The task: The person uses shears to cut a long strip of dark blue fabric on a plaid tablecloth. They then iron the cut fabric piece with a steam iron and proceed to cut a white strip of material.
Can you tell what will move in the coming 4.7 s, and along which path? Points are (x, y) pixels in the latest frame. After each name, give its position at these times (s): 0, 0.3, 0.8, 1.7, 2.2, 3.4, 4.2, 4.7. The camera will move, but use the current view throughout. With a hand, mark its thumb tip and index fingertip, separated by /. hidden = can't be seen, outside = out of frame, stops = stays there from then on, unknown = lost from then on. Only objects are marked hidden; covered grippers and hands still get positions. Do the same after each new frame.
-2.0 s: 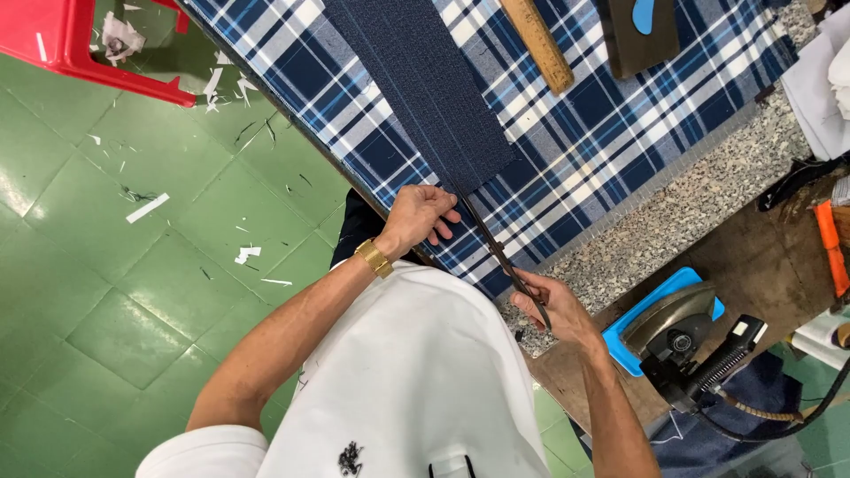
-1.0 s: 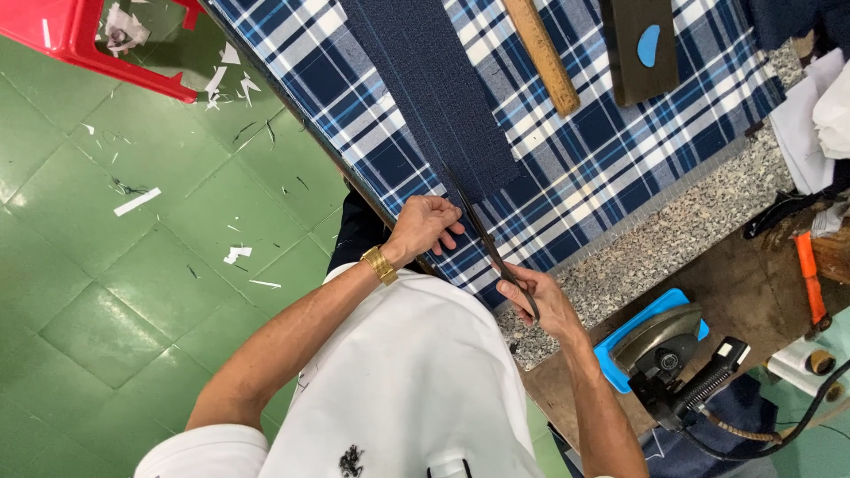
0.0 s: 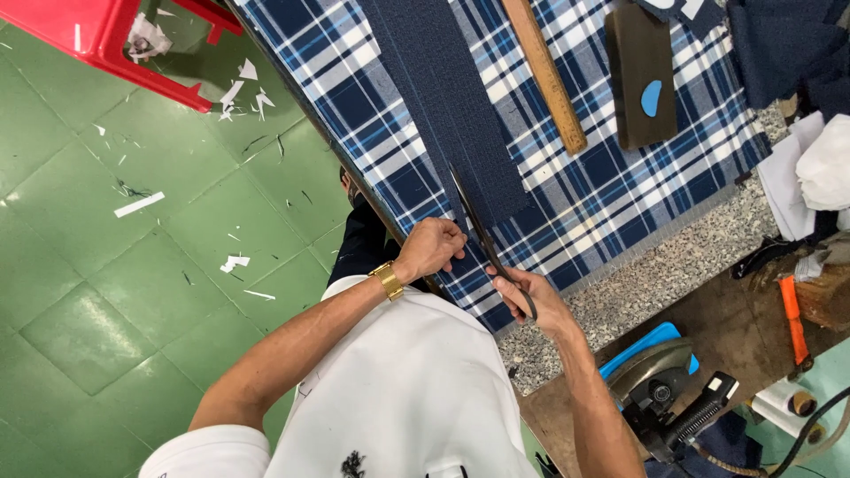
large black shears: (485, 239) (480, 223) (473, 212) (460, 184) (451, 161) (431, 115) (411, 78) (400, 53)
long wide dark blue fabric piece: (446, 104) (445, 96) (441, 91) (437, 72) (433, 63) (422, 34) (418, 27) (417, 25)
thin dark blue fabric offcut: hidden hidden (441, 176) (412, 133) (404, 120) (382, 82) (374, 65) (367, 54)
left hand: (462, 239)/(465, 243) (460, 240)/(464, 243) (460, 241)/(463, 249) (461, 240)/(461, 248) (460, 239)/(462, 246) (448, 237)/(431, 243) stops
right hand: (496, 280)/(491, 272) (487, 260)/(483, 253) (482, 246)/(481, 244) (464, 218)/(465, 218) (458, 180)/(458, 192) (436, 135)/(435, 161) (418, 90)/(418, 124) (406, 65)/(411, 106)

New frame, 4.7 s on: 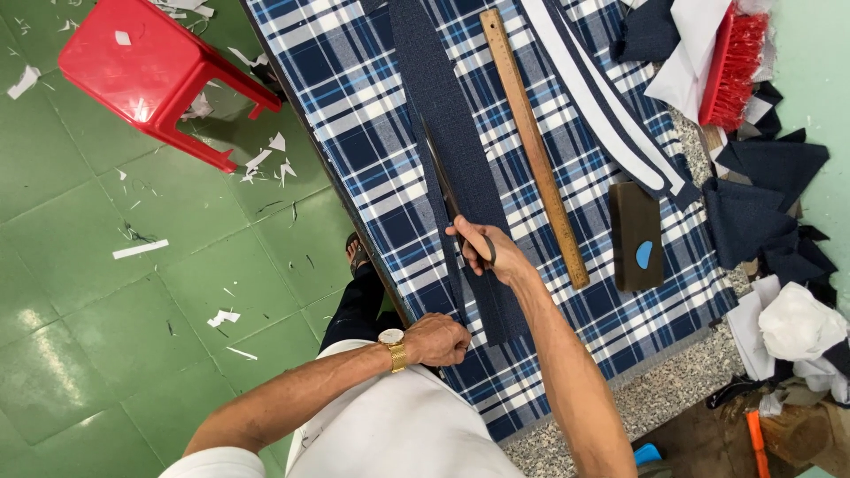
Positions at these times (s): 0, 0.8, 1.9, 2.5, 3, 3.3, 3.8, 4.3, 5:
large black shears: (450, 199) (444, 167) (544, 323) (542, 413) (535, 424) (530, 415) (527, 397) (526, 393) (524, 387)
long wide dark blue fabric piece: (456, 159) (461, 154) (467, 215) stops
thin dark blue fabric offcut: (440, 223) (438, 214) (319, 150) (363, 156) stops
left hand: (466, 351)/(452, 351) (468, 351)/(452, 350) (268, 199)/(261, 197) (433, 180)/(428, 139) (402, 191)/(402, 164) (468, 317)/(482, 296) (471, 344)/(493, 329) stops
right hand: (456, 213)/(450, 237) (446, 182)/(446, 204) (535, 369)/(534, 349) (546, 459)/(528, 431) outside/(524, 446) (542, 463)/(534, 437) (536, 443)/(534, 418) (536, 442)/(535, 418) (526, 434)/(525, 415)

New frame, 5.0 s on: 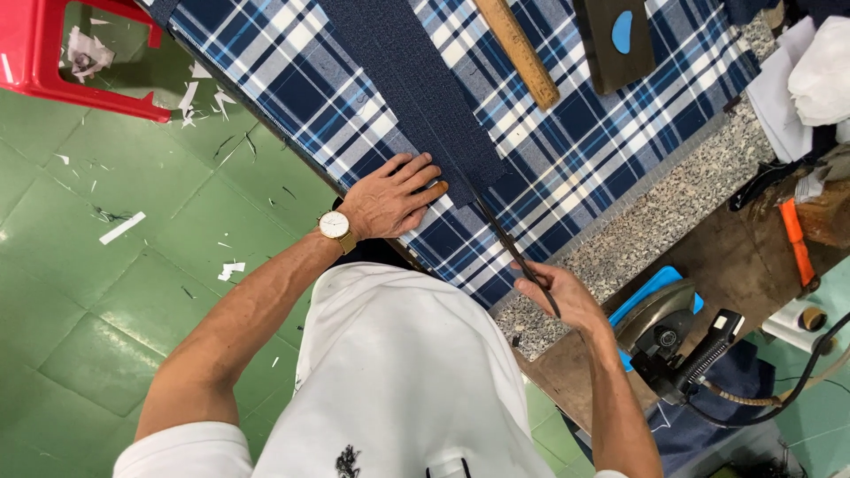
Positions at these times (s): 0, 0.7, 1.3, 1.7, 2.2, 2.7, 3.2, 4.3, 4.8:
large black shears: (507, 242) (499, 230) (486, 213) (473, 194) (464, 175) (454, 157) (441, 137) (404, 82) (396, 68)
right hand: (517, 287)/(516, 269) (507, 273)/(508, 257) (493, 254)/(492, 245) (480, 230)/(479, 218) (468, 211)/(469, 207) (462, 193)/(464, 194) (446, 171)/(452, 176) (408, 112)/(420, 129) (401, 93)/(415, 113)

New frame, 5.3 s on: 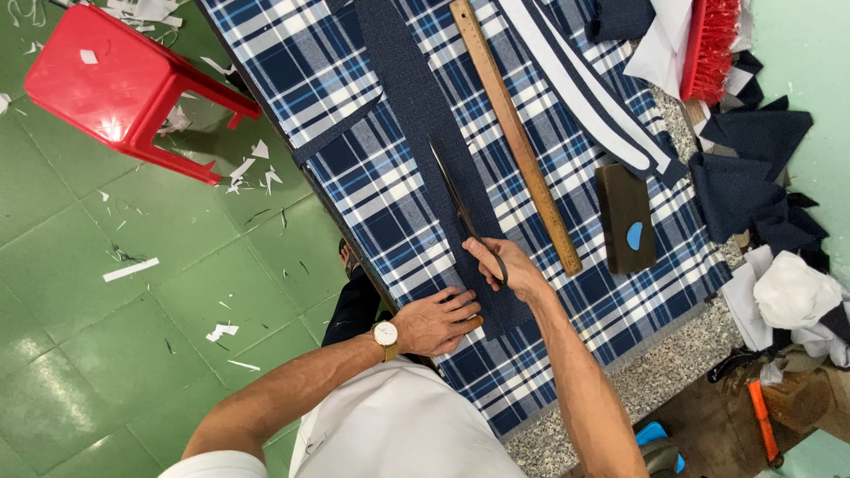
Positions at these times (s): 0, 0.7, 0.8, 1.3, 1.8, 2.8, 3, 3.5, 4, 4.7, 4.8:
large black shears: (464, 212) (454, 188) (450, 180) (442, 165) (437, 149) (417, 289) (398, 292) (311, 150) (315, 84) (301, 66) (301, 67)
left hand: (462, 337)/(481, 322) (462, 338)/(481, 322) (462, 338)/(481, 321) (461, 337)/(480, 321) (463, 340)/(479, 322) (308, 34)/(297, 27) outside (352, 14)/(348, 8) stops
right hand: (469, 237)/(468, 248) (458, 206)/(458, 223) (455, 196)/(456, 215) (447, 180)/(443, 201) (438, 165)/(449, 182) (387, 312)/(383, 304) (354, 316)/(360, 309) (292, 186)/(281, 172) (276, 114)/(288, 119) (265, 71)/(281, 98) (265, 71)/(281, 98)

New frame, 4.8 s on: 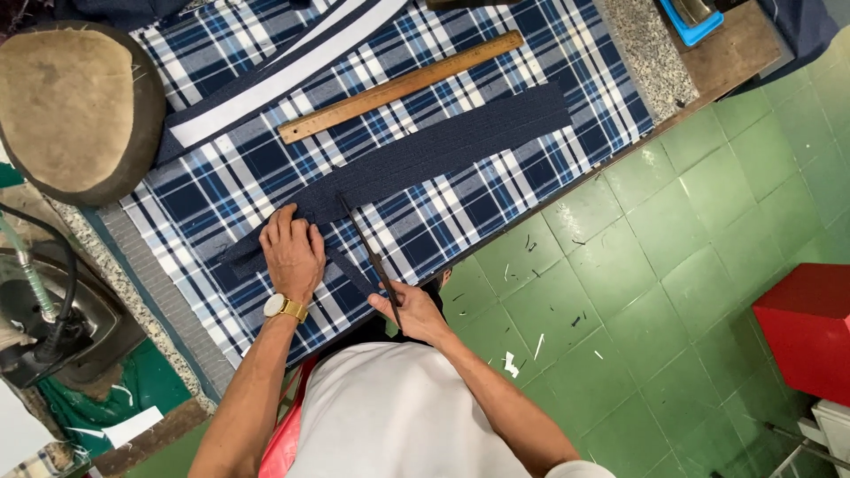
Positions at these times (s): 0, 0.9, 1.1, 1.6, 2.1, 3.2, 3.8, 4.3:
large black shears: (376, 263) (544, 222) (610, 134) (598, 62) (580, 33) (594, 33) stops
long wide dark blue fabric piece: (405, 162) (404, 161) (357, 153) (306, 262) hidden (274, 323) (454, 148) outside
thin dark blue fabric offcut: (349, 270) (349, 270) (316, 230) (350, 290) hidden hidden hidden hidden
left hand: (313, 225)/(306, 229) (308, 222)/(307, 205) (208, 195)/(204, 181) (159, 408)/(168, 402) unknown
right hand: (370, 296)/(379, 287) (538, 268)/(534, 257) (598, 186)/(596, 181) (591, 105)/(600, 102) (587, 84)/(591, 80) (545, 120)/(543, 106) (458, 180)/(435, 144) outside

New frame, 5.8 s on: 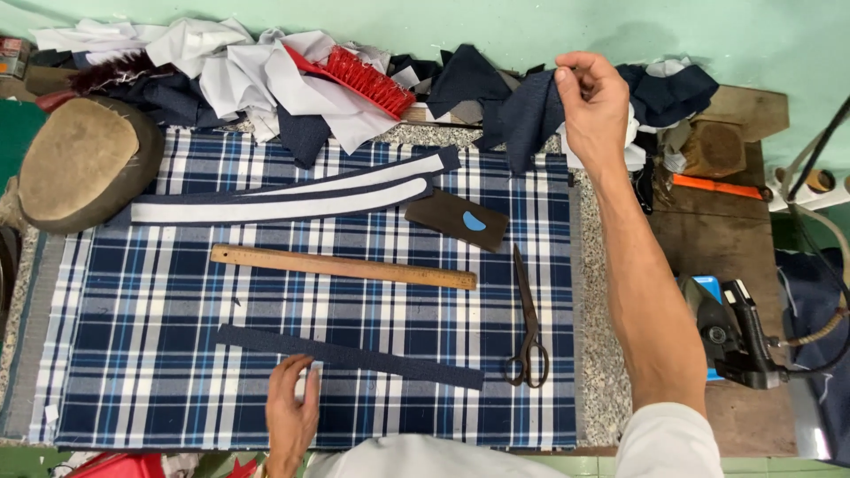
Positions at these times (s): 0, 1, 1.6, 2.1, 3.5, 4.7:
narrow straight dark blue fabric strip: (351, 357) (351, 357) (351, 357) (351, 357) (351, 357) (392, 249)
tapered dark blue fabric scrap: (527, 117) (379, 339) (359, 341) (348, 349) hidden hidden
small angular dark blue fabric scrap: (304, 137) (304, 137) (304, 137) (304, 137) (305, 118) (220, 341)
left hand: (316, 375)/(314, 360) (340, 330)/(348, 324) (293, 362)/(297, 344) (284, 375)/(285, 368) (298, 134)/(290, 143) (224, 290)/(238, 295)
right hand: (561, 70)/(555, 65) (436, 306)/(439, 289) (422, 356)/(425, 346) (386, 307)/(393, 298) (418, 360)/(427, 341) (320, 282)/(283, 283)

